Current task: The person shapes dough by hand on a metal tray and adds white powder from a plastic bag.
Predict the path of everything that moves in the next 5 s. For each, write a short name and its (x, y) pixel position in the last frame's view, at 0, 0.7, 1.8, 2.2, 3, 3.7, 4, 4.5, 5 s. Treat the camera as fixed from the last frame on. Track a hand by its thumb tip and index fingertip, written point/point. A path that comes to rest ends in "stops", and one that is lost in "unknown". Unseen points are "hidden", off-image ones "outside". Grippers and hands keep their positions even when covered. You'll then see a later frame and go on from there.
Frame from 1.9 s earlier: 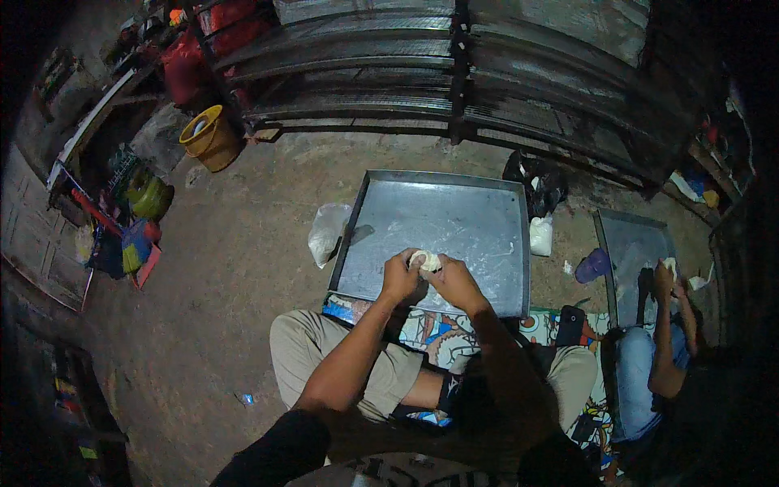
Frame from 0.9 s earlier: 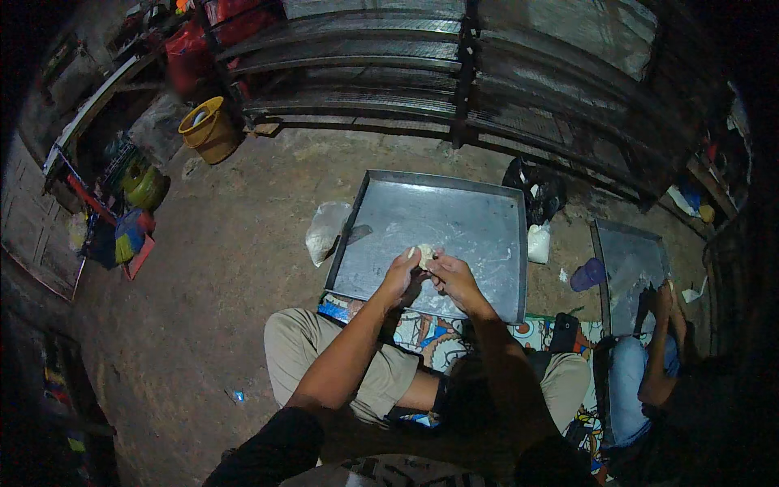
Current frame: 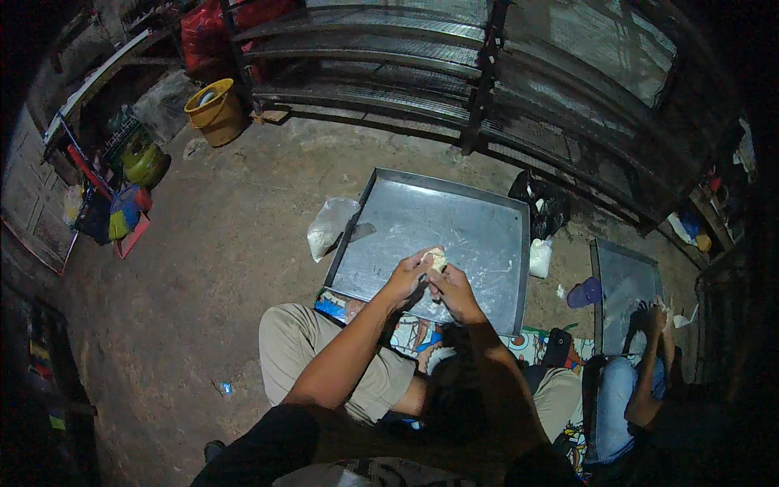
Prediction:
left hand: (432, 258)/(442, 253) (441, 268)/(441, 250) (441, 266)/(442, 257) (448, 284)/(450, 254) (435, 268)/(433, 260) (442, 265)/(444, 250) (432, 263)/(431, 261) (434, 259)/(435, 260) (442, 269)/(433, 247)
right hand: (431, 271)/(429, 275) (440, 259)/(426, 275) (449, 253)/(427, 269) (445, 259)/(436, 272) (446, 256)/(438, 266) (445, 261)/(444, 255) (431, 276)/(438, 255) (441, 263)/(432, 266) (446, 255)/(433, 260)

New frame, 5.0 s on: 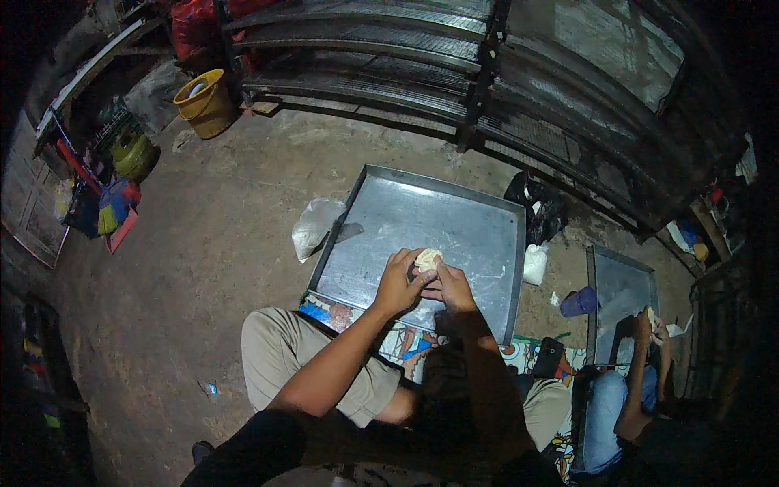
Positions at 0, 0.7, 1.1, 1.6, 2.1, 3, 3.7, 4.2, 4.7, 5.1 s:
lump of pale dough: (427, 262) (441, 260) (427, 269) (435, 278) (455, 281) (405, 278) (458, 289) (449, 269) (435, 274) (441, 291)
left hand: (432, 275)/(423, 251) (428, 265)/(422, 245) (416, 256)/(437, 258) (403, 249)/(400, 269) (444, 293)/(448, 279) (400, 247)/(414, 267) (451, 291)/(452, 263) (450, 288)/(446, 260) (440, 278)/(439, 269) (449, 297)/(445, 260)
right hand: (437, 259)/(423, 263) (449, 257)/(442, 256) (432, 268)/(442, 264) (424, 269)/(426, 272) (464, 265)/(446, 268) (429, 266)/(429, 246) (468, 263)/(456, 267) (469, 250)/(461, 249) (462, 254)/(459, 250) (467, 249)/(436, 260)

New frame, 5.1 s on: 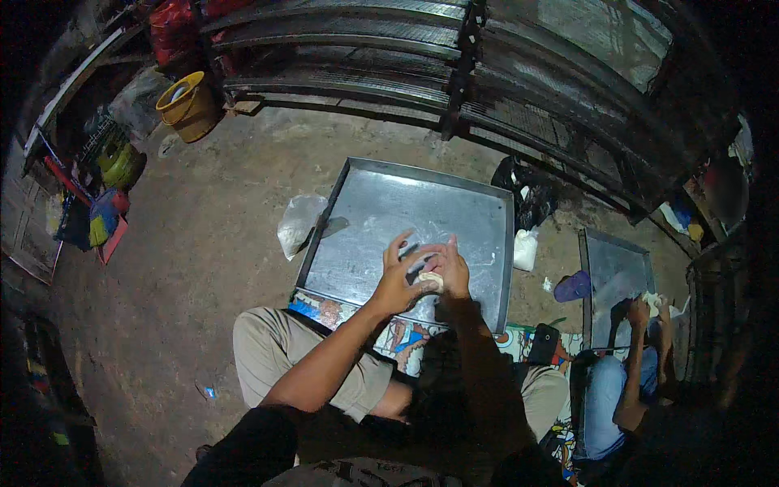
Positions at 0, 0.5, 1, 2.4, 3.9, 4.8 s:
lump of pale dough: (428, 282) (429, 276) (378, 263) (430, 301) (384, 274) (408, 270)
left hand: (437, 288)/(431, 251) (423, 268)/(433, 257) (377, 234)/(376, 261) (398, 309)/(395, 304) (354, 282)/(350, 271) (359, 280)/(357, 273)
right hand: (453, 239)/(423, 251) (448, 240)/(445, 232) (419, 251)/(407, 249) (431, 301)/(436, 294) (380, 286)/(373, 268) (399, 280)/(397, 272)

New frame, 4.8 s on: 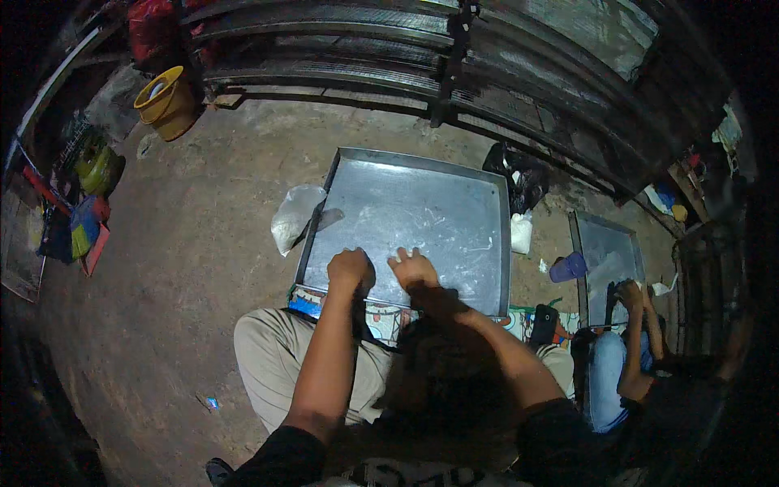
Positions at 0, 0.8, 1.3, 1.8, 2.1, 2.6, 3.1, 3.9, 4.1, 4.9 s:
lump of pale dough: (408, 258) (412, 259) (444, 262) (474, 252) (414, 277) (458, 257) (420, 247) (415, 245) (410, 246) (417, 246)
left hand: (360, 271)/(356, 265) (372, 269)/(367, 263) (370, 271)/(364, 268) (365, 279)/(362, 267) (363, 271)/(361, 267) (384, 264)/(382, 258) (400, 231)/(426, 243) (412, 241)/(422, 233) (407, 243)/(411, 235) (418, 263)/(417, 227)
right hand: (399, 269)/(397, 261) (401, 265)/(399, 257) (428, 263)/(432, 253) (468, 251)/(468, 248) (402, 287)/(398, 277) (456, 251)/(451, 248) (424, 244)/(415, 239) (417, 245)/(417, 240) (411, 246)/(414, 241) (419, 262)/(424, 232)

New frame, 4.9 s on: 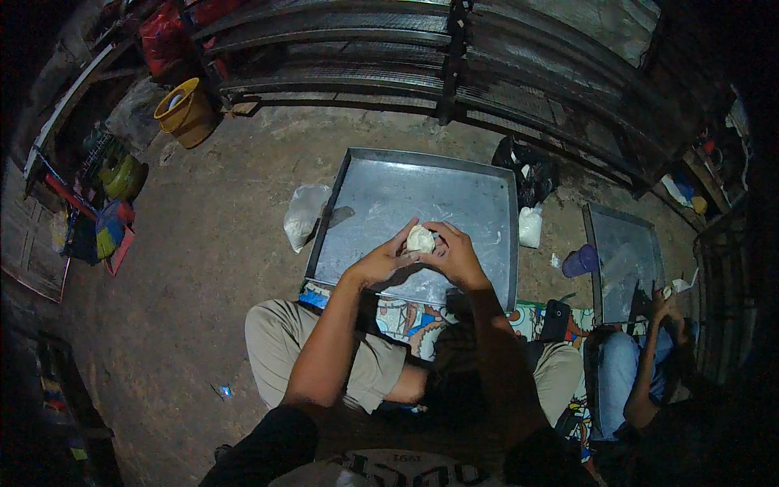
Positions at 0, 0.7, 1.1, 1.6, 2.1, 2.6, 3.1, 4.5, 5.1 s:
lump of pale dough: (420, 240) (415, 243) (422, 246) (411, 244) (437, 253) (439, 259) (435, 256) (435, 255) (432, 243)
left hand: (420, 257)/(420, 222) (408, 228)/(418, 231) (437, 257)/(435, 239) (421, 236)/(424, 239) (438, 259)/(438, 236) (445, 262)/(449, 247) (445, 265)/(436, 223) (441, 270)/(436, 229) (434, 252)/(430, 227)
right hand: (422, 256)/(426, 227) (422, 255)/(423, 230) (422, 246)/(440, 219) (441, 223)/(423, 235) (455, 232)/(430, 235) (463, 227)/(435, 235) (454, 227)/(431, 239) (452, 233)/(433, 242) (448, 223)/(430, 230)

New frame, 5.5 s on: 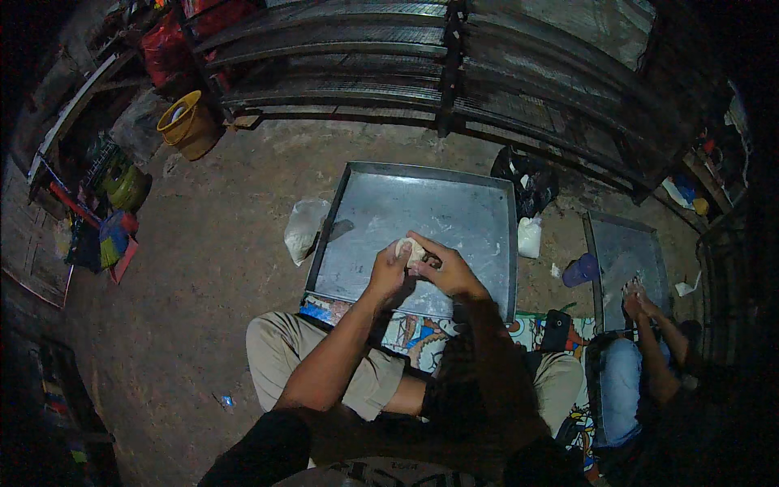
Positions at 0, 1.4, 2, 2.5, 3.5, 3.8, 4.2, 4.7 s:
lump of pale dough: (410, 251) (413, 253) (421, 258) (411, 257) (437, 259) (440, 268) (444, 258) (421, 250)
left hand: (410, 244)/(419, 246) (405, 240)/(417, 234) (433, 258)/(433, 242) (399, 237)/(417, 243) (445, 264)/(443, 254) (444, 283)/(437, 242) (439, 263)/(426, 235) (426, 258)/(422, 237)
right hand: (416, 265)/(415, 237) (428, 249)/(411, 250) (425, 252)/(420, 255) (432, 241)/(412, 251) (453, 243)/(434, 246) (445, 237)/(428, 252) (452, 232)/(434, 247) (445, 232)/(419, 241)

